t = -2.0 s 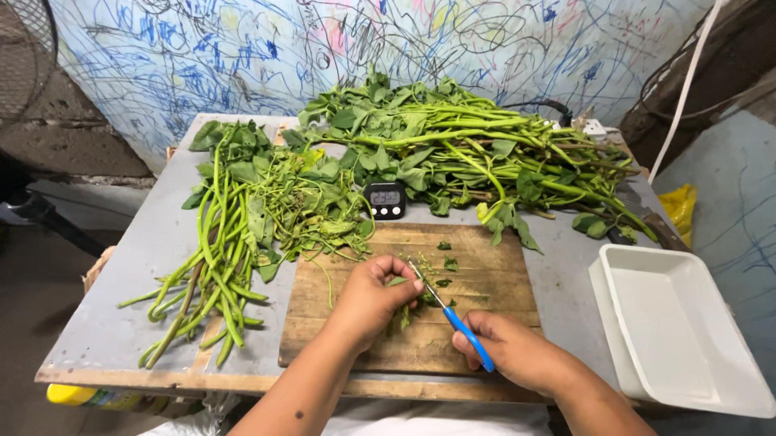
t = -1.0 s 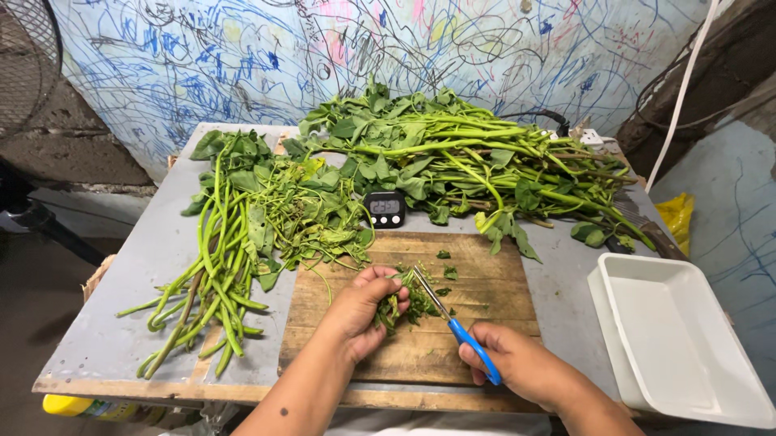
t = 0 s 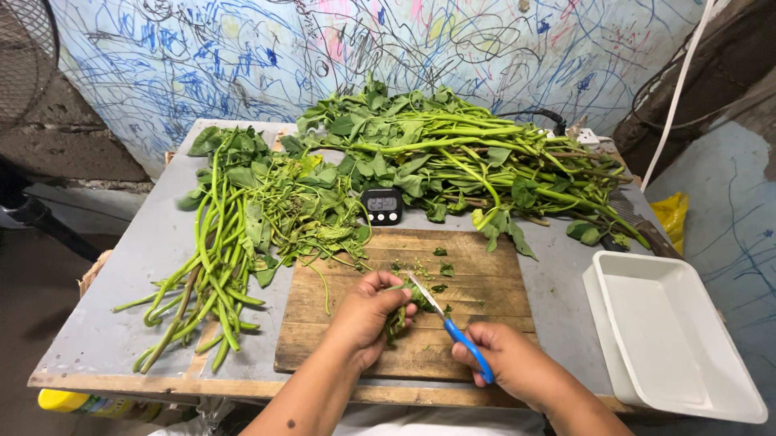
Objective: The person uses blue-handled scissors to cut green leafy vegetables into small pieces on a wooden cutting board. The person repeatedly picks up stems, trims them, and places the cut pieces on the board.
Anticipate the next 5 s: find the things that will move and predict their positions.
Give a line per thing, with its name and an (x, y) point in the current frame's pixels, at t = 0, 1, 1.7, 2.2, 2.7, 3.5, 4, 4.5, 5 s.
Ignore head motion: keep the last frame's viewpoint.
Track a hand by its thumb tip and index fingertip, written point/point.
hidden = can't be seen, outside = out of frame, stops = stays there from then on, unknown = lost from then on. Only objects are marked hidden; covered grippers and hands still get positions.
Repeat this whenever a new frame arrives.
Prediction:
left hand: (407, 292)/(399, 285) (410, 289)/(399, 287) (411, 295)/(401, 290) (399, 283)/(390, 281) (404, 284)/(395, 285) (396, 279)/(390, 278) (401, 277)/(395, 273) stops

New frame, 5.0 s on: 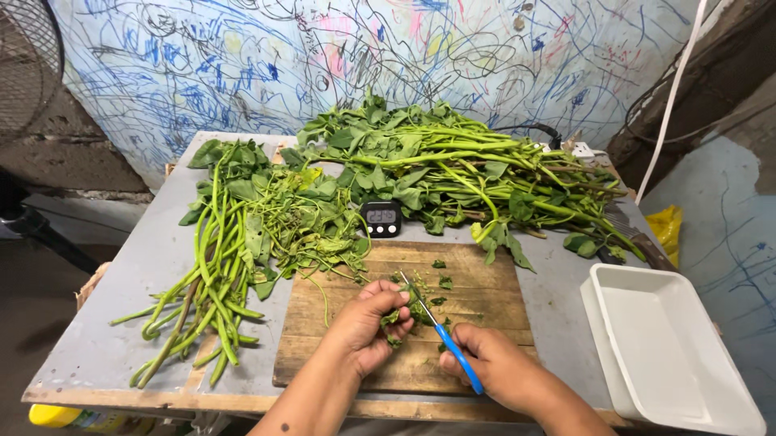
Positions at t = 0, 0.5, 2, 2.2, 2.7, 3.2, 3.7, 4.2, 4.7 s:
small bunch of green leaves: (395, 315) (388, 312) (385, 313) (384, 304) (396, 321) (393, 320) (385, 306) (402, 319) (398, 323)
left hand: (403, 295)/(393, 290) (397, 292)/(387, 289) (390, 291)/(380, 290) (375, 280)/(378, 289) (404, 302)/(395, 296) (400, 299)/(391, 297) (385, 290)/(379, 284) (408, 302)/(399, 296) (403, 300)/(393, 296)
right hand: (440, 359)/(455, 366) (446, 354)/(457, 360) (453, 365)/(469, 368) (449, 373)/(465, 373) (440, 370)/(464, 369) (443, 369)/(466, 376) (452, 365)/(461, 383) (441, 363)/(451, 382) (441, 364)/(456, 375)

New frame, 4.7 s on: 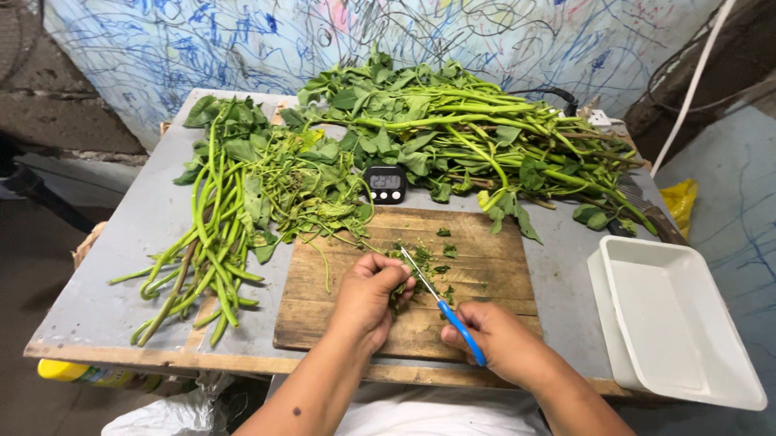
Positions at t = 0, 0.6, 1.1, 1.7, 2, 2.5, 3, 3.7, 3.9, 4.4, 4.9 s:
blue-handled scissors: (445, 309) (456, 312) (444, 313) (445, 306) (462, 301) (459, 312) (458, 317) (459, 312) (466, 316) (456, 313) (448, 312)
small bunch of green leaves: (399, 291) (389, 278) (399, 279) (399, 285) (398, 288) (406, 285) (410, 277) (403, 276) (403, 274) (407, 279) (415, 271)
left hand: (405, 268)/(395, 264) (391, 256)/(381, 255) (403, 259)/(394, 256) (407, 265)/(397, 261) (403, 266)/(394, 259) (413, 274)/(408, 268) (411, 268)/(406, 263) (409, 267)/(401, 260) (403, 262)/(394, 254) (410, 265)/(402, 258) (415, 266)/(404, 265)
right hand: (441, 332)/(456, 344) (462, 321)/(459, 342) (440, 324)/(450, 344) (442, 330)/(456, 339) (455, 317)/(467, 330) (454, 336)/(464, 338) (457, 343)/(468, 344) (457, 339)/(481, 344) (463, 341)/(475, 350) (453, 337)/(454, 340) (440, 343)/(460, 343)

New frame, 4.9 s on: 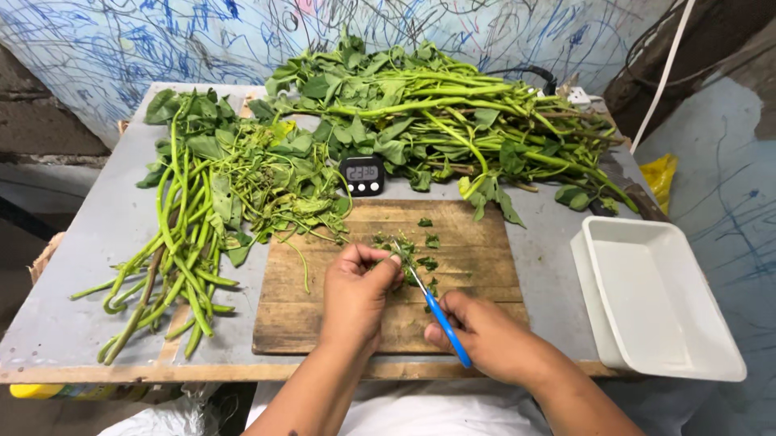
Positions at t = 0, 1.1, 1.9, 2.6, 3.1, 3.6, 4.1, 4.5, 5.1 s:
blue-handled scissors: (434, 304) (436, 309) (452, 300) (440, 312) (438, 301) (441, 305) (450, 292) (436, 304) (444, 298)
small bunch of green leaves: (398, 264) (390, 277) (384, 285) (399, 267) (393, 271) (405, 266) (394, 260) stops
left hand: (398, 260)/(386, 258) (390, 265)/(384, 256) (384, 267)/(376, 260) (398, 265)/(391, 258) (403, 265)/(397, 257) (405, 268)/(401, 262) (392, 261)/(385, 255) stops
right hand: (427, 336)/(447, 335) (437, 326)/(435, 340) (445, 320)/(459, 334) (439, 331)/(444, 344) (435, 328)/(451, 336) (445, 320)/(443, 337) (446, 313)/(457, 329) (434, 324)/(445, 338) (442, 324)/(460, 333)

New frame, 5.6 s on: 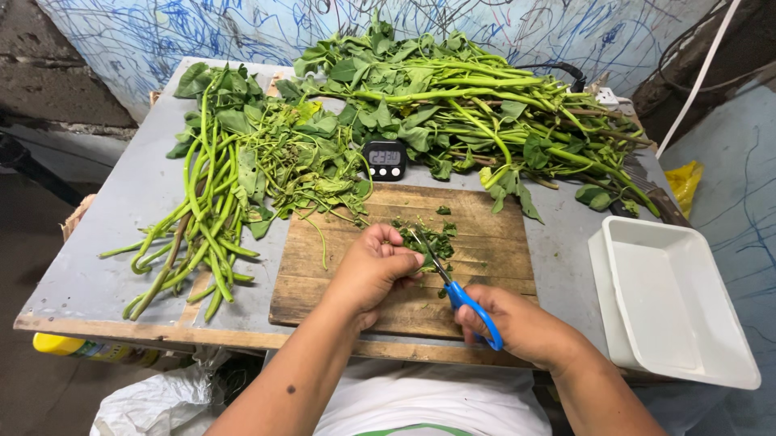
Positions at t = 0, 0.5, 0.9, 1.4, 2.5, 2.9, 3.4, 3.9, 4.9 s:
blue-handled scissors: (457, 293) (467, 288) (454, 291) (454, 287) (452, 291) (452, 284) (453, 285) (454, 276) (457, 277)
left hand: (418, 258)/(400, 241) (401, 238)/(382, 229) (412, 237)/(402, 236) (416, 242)/(405, 238) (421, 245)/(410, 245) (414, 242)/(404, 239) (417, 242)/(408, 236) (413, 240)/(408, 229) (415, 237)/(394, 227)
right hand: (458, 310)/(461, 326) (462, 312)/(479, 325) (452, 307)/(457, 325) (448, 308)/(467, 318) (450, 308)/(458, 325) (446, 306)/(456, 317) (445, 304)/(456, 319) (449, 304)/(464, 312) (450, 301)/(472, 308)

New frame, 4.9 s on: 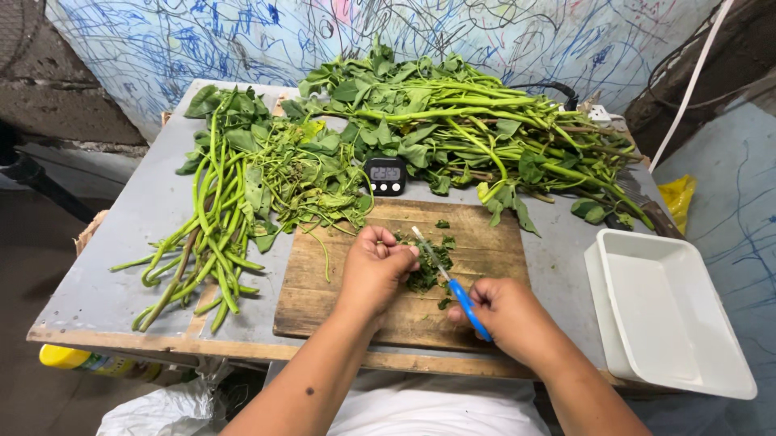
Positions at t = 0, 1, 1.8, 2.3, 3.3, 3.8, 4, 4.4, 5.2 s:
blue-handled scissors: (456, 287) (449, 289) (494, 266) (484, 272) (473, 275) (473, 275) (473, 275) hidden hidden
leafy green sprig: hidden hidden hidden hidden hidden (345, 135) (332, 149) (333, 206) (248, 142)
left hand: (415, 248)/(394, 238) (414, 254)/(394, 224) (414, 256)/(409, 243) (311, 157)/(308, 154) (298, 160)/(298, 156) (305, 175)/(312, 170) (301, 159)/(296, 143) (318, 167)/(318, 164) (225, 83)/(228, 83)
right hand: (449, 311)/(472, 318) (443, 313)/(458, 324) (483, 286)/(522, 274) (474, 297)/(511, 287) (435, 222)/(442, 220) (361, 168)/(360, 167) (345, 167)/(344, 161) (329, 166)/(331, 161) (337, 246)/(326, 241)

